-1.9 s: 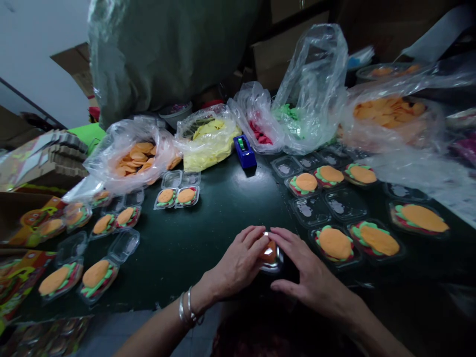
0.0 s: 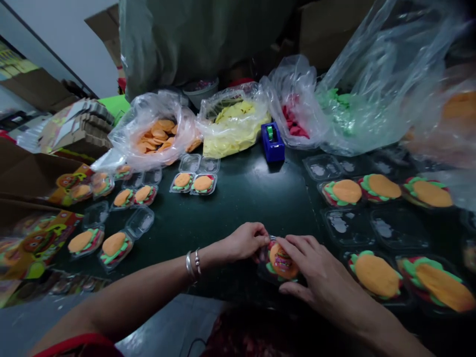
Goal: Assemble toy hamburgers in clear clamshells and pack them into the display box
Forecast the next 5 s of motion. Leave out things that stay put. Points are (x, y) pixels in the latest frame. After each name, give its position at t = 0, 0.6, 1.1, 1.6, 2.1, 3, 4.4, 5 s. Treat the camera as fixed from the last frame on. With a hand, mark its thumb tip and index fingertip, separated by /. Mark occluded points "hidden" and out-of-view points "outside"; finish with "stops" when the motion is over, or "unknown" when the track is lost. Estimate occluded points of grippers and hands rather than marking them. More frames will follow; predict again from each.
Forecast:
toy hamburger in clear labeled clamshell: (280, 260) (280, 263) (276, 264) (273, 264) (279, 267) (270, 260) (276, 284) (290, 253)
left hand: (270, 239)/(269, 242) (271, 261)/(263, 260) (269, 244)/(265, 244) (266, 246)/(266, 248) (265, 247)/(265, 249) (262, 242)/(261, 245) (282, 259)/(280, 257) (288, 225)/(285, 227)
right hand: (289, 281)/(274, 243) (291, 283)/(271, 246) (290, 281)/(268, 247) (291, 284)/(269, 251) (293, 284)/(276, 251) (281, 236)/(285, 247) (302, 277)/(310, 300) (315, 249)/(320, 269)

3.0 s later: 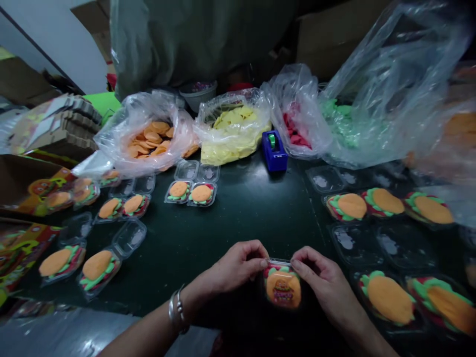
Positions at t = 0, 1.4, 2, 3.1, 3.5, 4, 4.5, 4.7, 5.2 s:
toy hamburger in clear labeled clamshell: (282, 286) (293, 319) (305, 280) (321, 279) (304, 313) (297, 316) (290, 310) (286, 302) (281, 261)
left hand: (272, 265)/(270, 267) (302, 293)/(295, 286) (304, 249)/(298, 248) (298, 280)/(297, 260) (315, 313)/(308, 288) (297, 302)/(296, 286) (287, 284)/(286, 274) (285, 278)/(287, 274) (275, 239)/(275, 234)
right hand: (292, 258)/(296, 269) (321, 310)/(330, 335) (331, 275)/(336, 295) (329, 310)/(321, 320) (303, 323)/(306, 274) (300, 317)/(295, 289) (291, 283)/(292, 287) (289, 279)/(293, 287) (273, 227)/(278, 238)

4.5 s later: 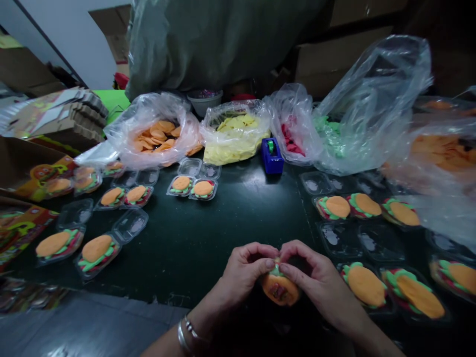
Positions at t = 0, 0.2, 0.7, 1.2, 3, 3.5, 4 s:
toy hamburger in clear labeled clamshell: (280, 285) (277, 278) (274, 247) (253, 237) hidden (211, 238) (232, 263)
left hand: (278, 263)/(278, 256) (277, 258)/(279, 256) (270, 226)/(270, 224) (249, 228)/(244, 223) unknown
right hand: (281, 262)/(283, 266) (280, 259)/(283, 266) (269, 217)/(272, 228) (269, 239)/(265, 230) (271, 157)/(271, 156) (259, 200)/(260, 209) (265, 276)/(273, 284)

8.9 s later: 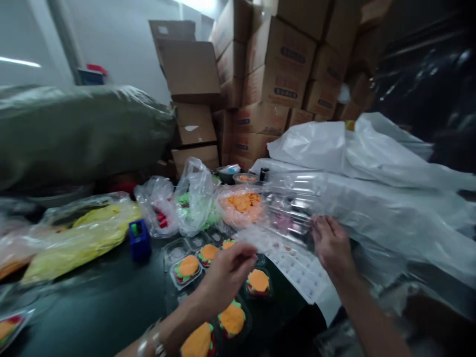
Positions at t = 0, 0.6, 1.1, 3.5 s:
clear plastic divider tray: (292, 208) (156, 292) (102, 307) hidden
left hand: (255, 265)/(258, 262) (161, 271)/(166, 270) (91, 313)/(109, 308) unknown
right hand: (315, 217)/(313, 224) (156, 285)/(162, 284) (106, 319)/(106, 325) unknown

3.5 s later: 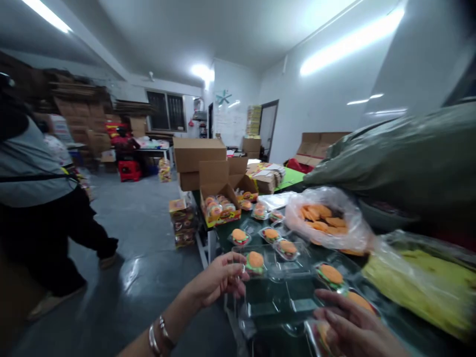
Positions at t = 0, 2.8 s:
clear plastic divider tray: (281, 300) (225, 202)
left hand: (244, 268)/(244, 263) (226, 205)/(224, 204)

